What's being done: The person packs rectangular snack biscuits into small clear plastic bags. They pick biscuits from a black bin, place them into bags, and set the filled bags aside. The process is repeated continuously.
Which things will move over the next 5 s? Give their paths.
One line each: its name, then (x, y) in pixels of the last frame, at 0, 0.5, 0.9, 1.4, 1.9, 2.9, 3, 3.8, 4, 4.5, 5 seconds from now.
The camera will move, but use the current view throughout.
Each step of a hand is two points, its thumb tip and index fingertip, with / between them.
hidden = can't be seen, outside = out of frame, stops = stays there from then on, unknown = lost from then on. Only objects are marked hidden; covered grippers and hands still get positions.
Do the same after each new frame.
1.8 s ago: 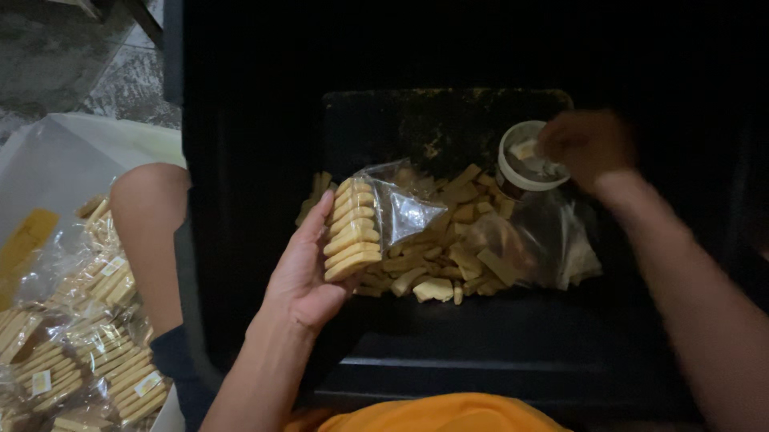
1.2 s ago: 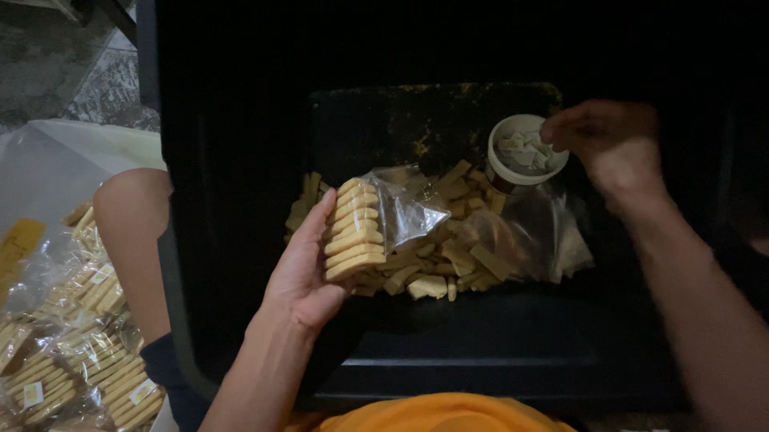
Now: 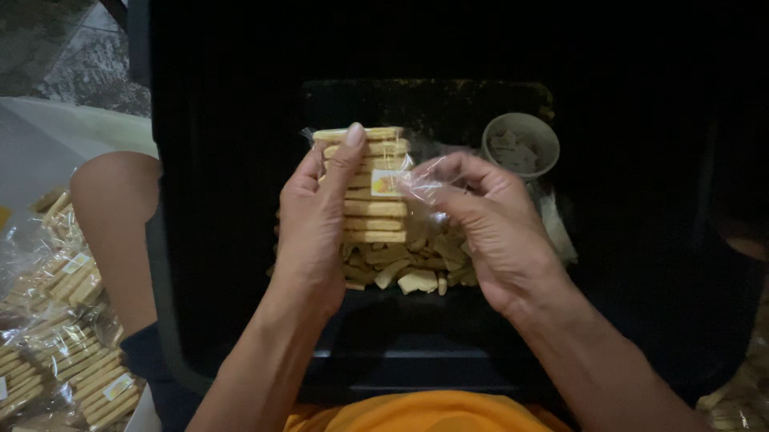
clear bag full of stacked biscuits: (370, 185) (396, 206) (308, 201) (13, 222) hidden hidden hidden hidden hidden hidden hidden
small white and yellow label: (387, 182) (406, 205) hidden hidden hidden hidden hidden hidden hidden hidden hidden
small clear plastic bag: (489, 235) (489, 235) (489, 235) (479, 228) (436, 205) (346, 212) (369, 217) (316, 91) (278, 69) (138, 16) (216, 103)
left hand: (354, 141)/(372, 153) (380, 178)/(386, 172) (289, 196)/(277, 175) (85, 112)/(58, 90) (442, 174)/(430, 181) (312, 141)/(313, 206) (307, 146)/(318, 207) (190, 99)/(252, 114) (199, 100)/(256, 105) (50, 47)/(65, 27) (152, 106)/(155, 93)
right hand: (420, 185)/(425, 187) (433, 154)/(433, 182) (472, 100)/(478, 135) (491, 243)/(491, 243) (437, 273)/(429, 268) (377, 158)/(377, 192) (368, 135)/(374, 177) (331, 103)/(307, 123) (233, 112)/(223, 85) (242, 177)/(240, 151) (300, 235)/(316, 230)

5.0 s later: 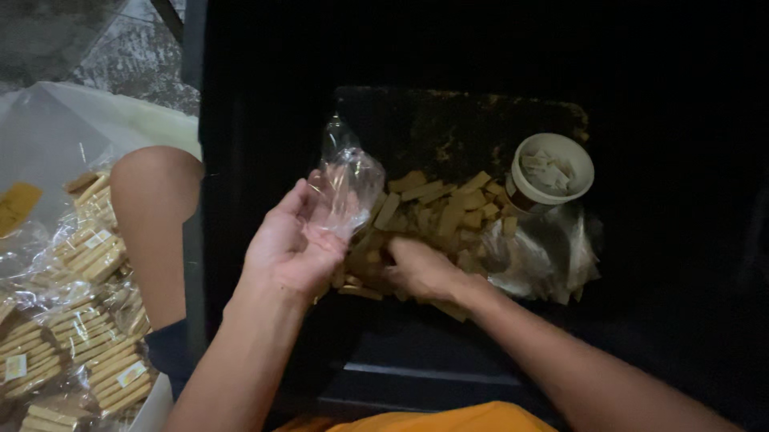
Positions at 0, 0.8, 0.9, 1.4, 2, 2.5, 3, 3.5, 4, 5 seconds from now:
small clear plastic bag: (345, 180) (351, 222) (342, 229) (347, 243) (350, 243) (349, 241) (351, 238) (352, 238) (349, 241) (368, 136)
small stack of rectangular biscuits: hidden hidden hidden hidden hidden (385, 287) (388, 280) (389, 278) (385, 279) (392, 174)
left hand: (301, 181)/(309, 176) (316, 219)/(340, 206) (313, 230)/(335, 217) (314, 236)/(336, 227) (311, 241)/(335, 234) (313, 244)/(335, 235) (316, 242)/(338, 233) (317, 236)/(340, 226) (307, 251)/(330, 240) (335, 162)/(361, 152)
right hand: (379, 271)/(388, 265) (412, 257)/(422, 276) (409, 263)/(418, 283) (393, 286)/(389, 270) (393, 297)/(386, 268) (397, 299)/(401, 282) (394, 289)/(396, 264) (408, 288)/(394, 259) (399, 289)/(398, 272) (396, 195)/(417, 165)

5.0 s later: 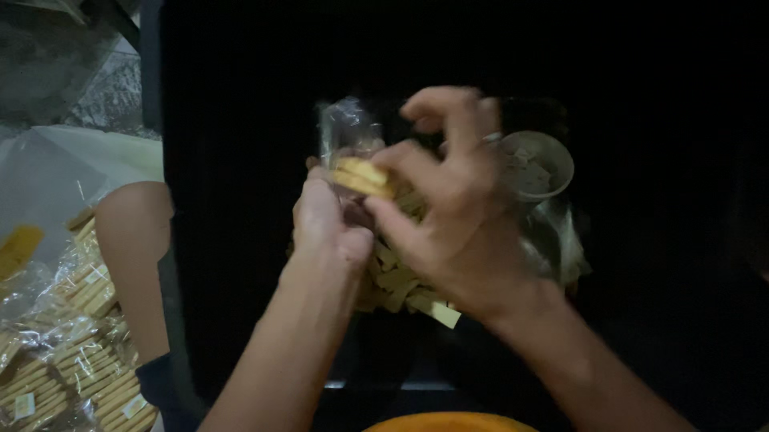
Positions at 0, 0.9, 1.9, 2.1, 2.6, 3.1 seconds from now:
small clear plastic bag: (348, 142) (363, 136) (417, 120) (408, 135) (417, 141) (389, 166)
small stack of rectangular biscuits: (362, 178) (358, 174) (403, 149) (399, 173) (394, 168) (355, 204)
left hand: (317, 170)/(343, 158) (320, 147)/(370, 142) (405, 167)/(442, 173) (357, 161)/(390, 151) (357, 161)/(381, 159) (345, 163)/(376, 155)
right hand: (369, 198)/(385, 166) (367, 217)/(361, 184) (430, 130)/(422, 96) (417, 144)/(408, 105) (408, 209)/(404, 158) (386, 226)/(372, 195)

